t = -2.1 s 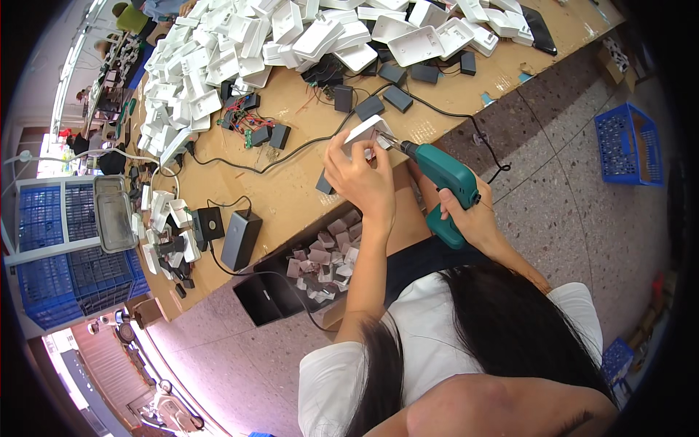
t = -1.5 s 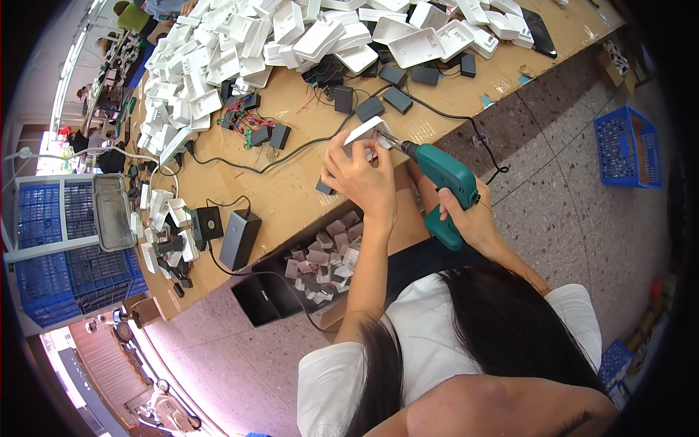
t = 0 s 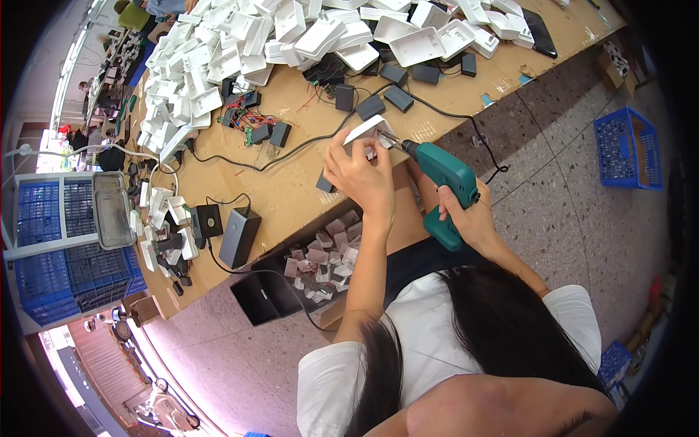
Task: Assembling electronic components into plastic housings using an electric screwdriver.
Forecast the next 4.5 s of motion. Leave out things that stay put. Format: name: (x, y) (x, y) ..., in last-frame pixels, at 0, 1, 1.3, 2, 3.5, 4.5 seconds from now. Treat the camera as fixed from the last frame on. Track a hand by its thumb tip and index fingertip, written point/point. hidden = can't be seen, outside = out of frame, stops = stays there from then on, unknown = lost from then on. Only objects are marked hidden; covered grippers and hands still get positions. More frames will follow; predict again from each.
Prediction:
green soldering gun: (446, 176) (445, 184) (444, 188) (437, 198) (492, 287) (546, 204)
white plastic housing: (369, 131) (368, 137) (366, 140) (360, 147) (138, 270) (162, 215)
white plastic housing: hidden hidden hidden hidden (116, 196) (217, 107)
black battery box with wires: (325, 182) (325, 182) (325, 182) (325, 182) (203, 292) hidden
left hand: (375, 144)/(371, 145) (374, 151)/(372, 150) (371, 154)/(369, 154) (365, 158)/(363, 160) (150, 288)/(135, 266) (189, 131)/(188, 121)
right hand: (436, 188)/(436, 180) (434, 199)/(435, 192) (435, 200)/(434, 202) (429, 209)/(424, 207) (487, 308)/(469, 277) (541, 222)/(522, 205)

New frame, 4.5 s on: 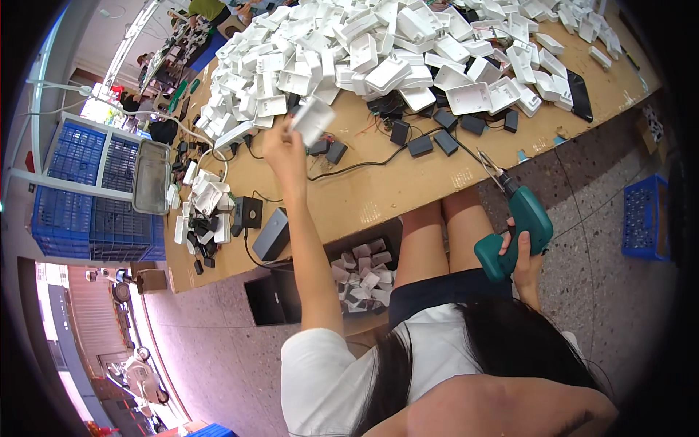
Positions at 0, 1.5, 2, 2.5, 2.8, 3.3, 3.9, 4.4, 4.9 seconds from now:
green soldering gun: (528, 219) (523, 232) (528, 237) (516, 227) (508, 222) (489, 220) (445, 199) (435, 195) (432, 195)
white plastic housing: (312, 120) (406, 180) (406, 180) (406, 180) (406, 180) (410, 172) (400, 167) stops
black battery box with wires: hidden (327, 166) (329, 204) (343, 231) (345, 229) (361, 225) stops
left hand: (294, 132)/(293, 124) (293, 192)/(293, 187) (274, 193)/(269, 189) (392, 183)/(389, 181) (400, 194)/(399, 192) (425, 182)/(423, 180) (397, 172)/(393, 172) (389, 171)/(386, 170) (388, 172)/(385, 171)
right hand: (523, 229)/(512, 220) (518, 246)/(506, 231) (524, 250)/(511, 234) (508, 236)/(499, 232) (499, 231)/(491, 228) (483, 229)/(483, 220) (437, 208)/(440, 206) (426, 204)/(428, 197) (424, 203)/(427, 199)

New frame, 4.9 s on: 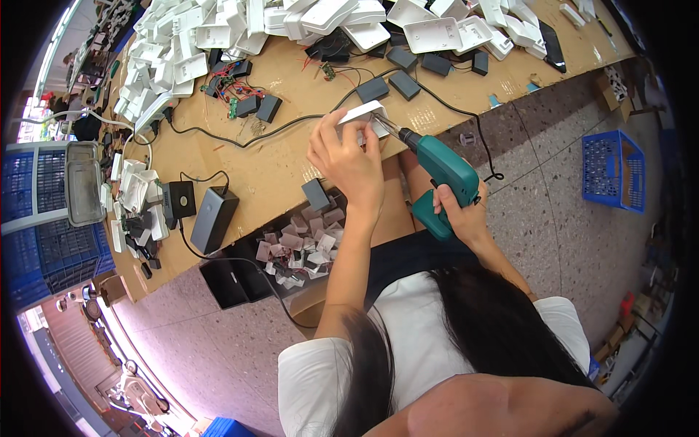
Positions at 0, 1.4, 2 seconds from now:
green soldering gun: (447, 170) (446, 171) (459, 181)
right hand: (435, 184)/(437, 175) (435, 184)/(433, 187) (453, 196)/(441, 193)

